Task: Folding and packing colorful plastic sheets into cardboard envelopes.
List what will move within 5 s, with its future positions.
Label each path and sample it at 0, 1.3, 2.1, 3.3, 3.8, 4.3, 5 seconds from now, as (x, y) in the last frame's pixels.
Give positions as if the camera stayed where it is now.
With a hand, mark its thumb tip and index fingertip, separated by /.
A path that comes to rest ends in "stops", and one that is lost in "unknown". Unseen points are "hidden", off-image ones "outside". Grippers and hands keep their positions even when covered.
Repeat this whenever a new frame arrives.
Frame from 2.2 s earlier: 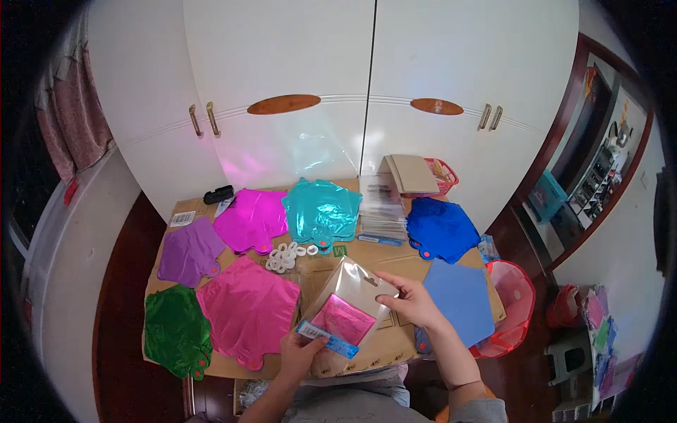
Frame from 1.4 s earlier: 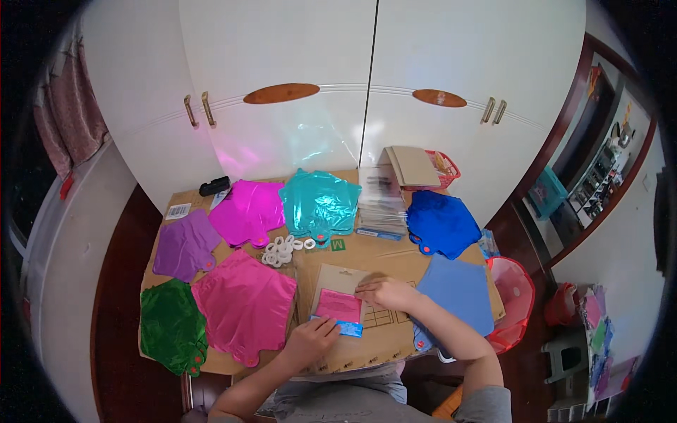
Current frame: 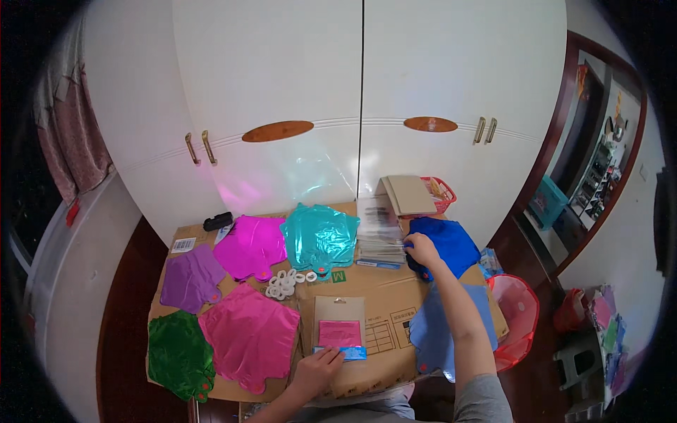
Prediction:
thin clear straw: hidden (374, 378) (354, 388) hidden hidden hidden hidden
left hand: (336, 366)/(342, 355) (331, 358)/(334, 353) (332, 359)/(331, 358) (335, 362)/(336, 356) (336, 362)/(337, 356) (363, 371)/(360, 366) (345, 371)/(341, 370)
right hand: (406, 248)/(406, 242) (385, 394)/(380, 386) (368, 408)/(356, 399) (365, 358)/(363, 346) (366, 359)/(365, 351) (374, 358)/(364, 351) (370, 366)/(364, 354)

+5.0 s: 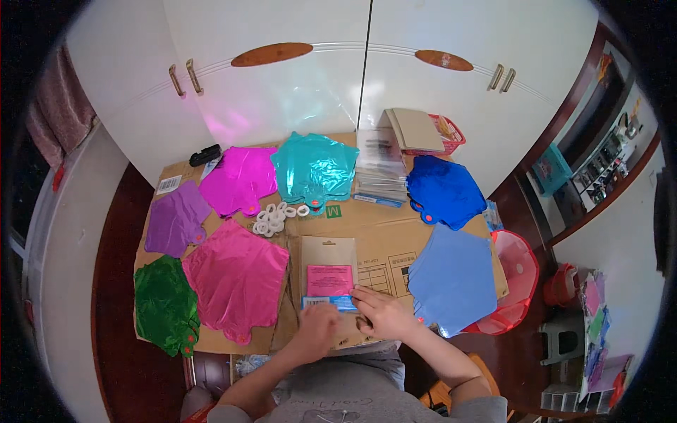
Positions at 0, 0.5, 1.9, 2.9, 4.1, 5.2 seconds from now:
clear packet with cardboard backing and folded pink foil: (329, 273) (326, 290) (326, 286) (521, 268) hidden hidden
left hand: (336, 321)/(333, 320) (308, 355)/(309, 339) (317, 320)/(304, 315) (318, 304)/(330, 304) (250, 362)/(247, 364) (214, 331)/(212, 327)
right hand: (363, 316)/(358, 302) (360, 330)/(359, 318) (358, 307)/(363, 292) (526, 287)/(526, 287) (256, 344)/(244, 331) (223, 315)/(233, 303)

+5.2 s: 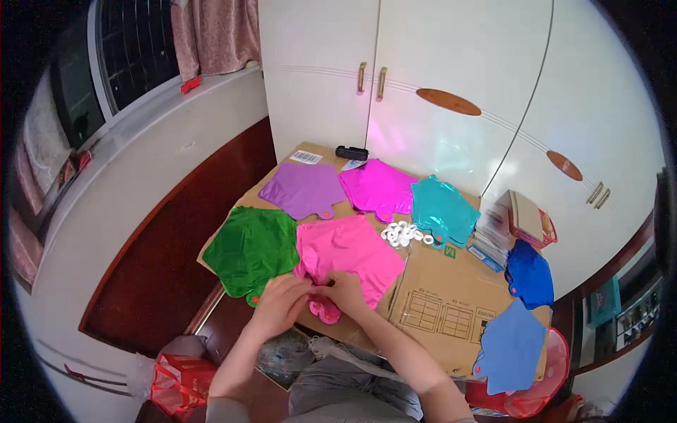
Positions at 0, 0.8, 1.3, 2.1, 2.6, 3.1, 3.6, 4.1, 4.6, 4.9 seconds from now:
pink foil sheet: (350, 257) (395, 220) (480, 263) (433, 306) (427, 304) stops
bunch of colored foil sheets, light blue on top: (511, 347) (511, 347) (511, 347) (511, 347) (517, 344) (512, 348) (600, 352) (538, 274) (544, 284) (588, 233)
left hand: (307, 296)/(308, 291) (322, 294)/(321, 250) (315, 298)/(319, 251) (410, 332)/(429, 306) (485, 345)/(494, 338) (477, 348)/(492, 335) (475, 348)/(494, 333) (476, 346)/(493, 332) (498, 288)/(507, 273) (449, 229)/(449, 214)
right hand: (312, 289)/(325, 284) (436, 207)/(420, 195) (466, 306)/(468, 295) (480, 348)/(486, 344) (484, 343)/(489, 348) (526, 359)/(524, 361) (607, 333)/(610, 331) (503, 270)/(507, 274) (540, 275)/(538, 281) (582, 240)/(584, 237)

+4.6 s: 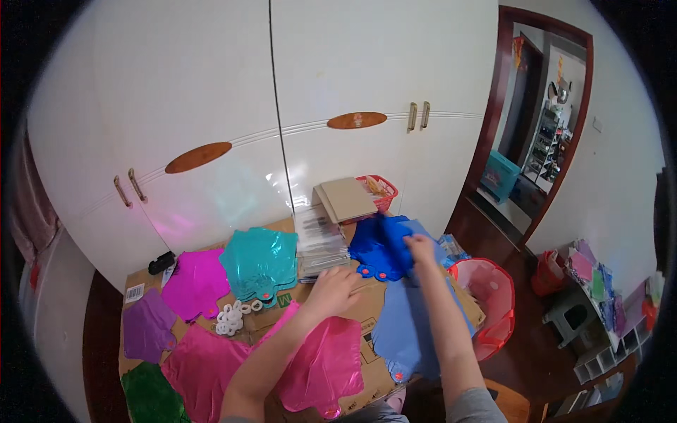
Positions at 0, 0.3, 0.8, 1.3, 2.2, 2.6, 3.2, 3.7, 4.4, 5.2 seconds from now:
bunch of colored foil sheets, light blue on top: (415, 241) (421, 171) (244, 256) (247, 254) (252, 254) (251, 254) (257, 255) (259, 255) (262, 252) (276, 175)
left hand: (359, 295)/(357, 275) (268, 283)/(260, 269) (244, 306)/(244, 296) (240, 301)/(240, 297) (245, 279)/(245, 278) (236, 284)/(239, 285) (246, 280)/(247, 284) (243, 288)/(236, 279) (249, 290)/(246, 286) (256, 290)/(261, 276)
right hand: (404, 237)/(406, 244) (416, 186)/(417, 181) (255, 292)/(258, 286) (259, 289)/(260, 285) (256, 291)/(259, 286) (250, 287)/(252, 283) (259, 286)/(262, 283) (253, 285)/(262, 276) (257, 274)/(266, 273) (306, 133)/(295, 128)

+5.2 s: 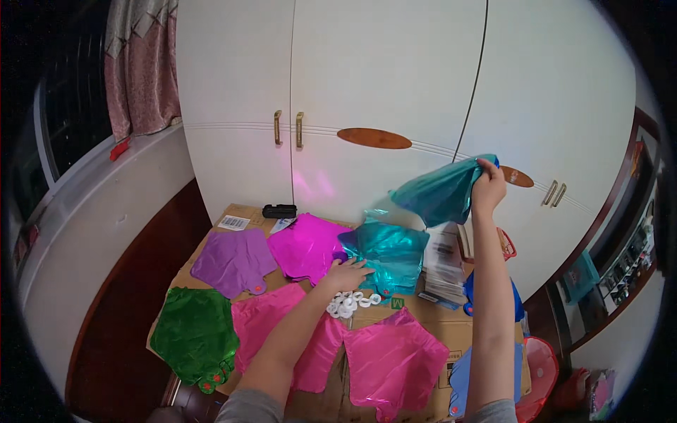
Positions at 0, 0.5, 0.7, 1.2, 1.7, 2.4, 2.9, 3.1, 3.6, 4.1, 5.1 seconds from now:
bunch of colored foil sheets, light blue on top: (444, 190) (370, 199) (332, 241) (314, 244) (320, 238) (363, 187) (243, 255) stops
left hand: (362, 280)/(372, 269) (348, 270)/(351, 258) (290, 273)/(288, 266) (282, 275)/(282, 264) (294, 270)/(296, 262) (295, 270)/(294, 257) (222, 287)/(218, 279) (220, 285)/(218, 278) (221, 288)/(226, 283) (223, 291)/(224, 286) (220, 282)/(208, 282)
right hand: (487, 169)/(480, 160) (345, 229)/(344, 224) (313, 269)/(314, 266) (300, 271)/(302, 268) (303, 262)/(310, 261) (363, 173)/(358, 164) (240, 294)/(243, 292) (244, 294)/(245, 290) (241, 286)/(244, 280) (241, 286)/(245, 279) (242, 281)/(247, 278)

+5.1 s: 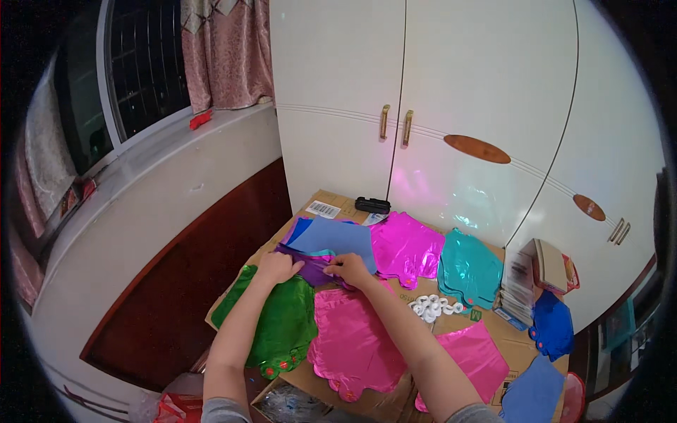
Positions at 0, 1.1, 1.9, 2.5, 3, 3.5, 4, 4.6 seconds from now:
bunch of colored foil sheets, light blue on top: (333, 240) (278, 308) (272, 312) (269, 311) (264, 306) (265, 304) (338, 238) (497, 354)
left hand: (301, 267)/(286, 265) (265, 328)/(261, 300) (249, 322)/(247, 310) (216, 316)/(218, 314) (239, 352)/(243, 350) (242, 339)/(222, 324) (250, 342)/(220, 312) (379, 399)/(377, 373)
right hand: (326, 270)/(331, 267) (268, 355)/(264, 354) (266, 362)/(263, 357) (264, 360)/(266, 356) (257, 351)/(266, 342) (260, 345)/(272, 340) (373, 234)/(373, 230) (468, 409)/(469, 402)

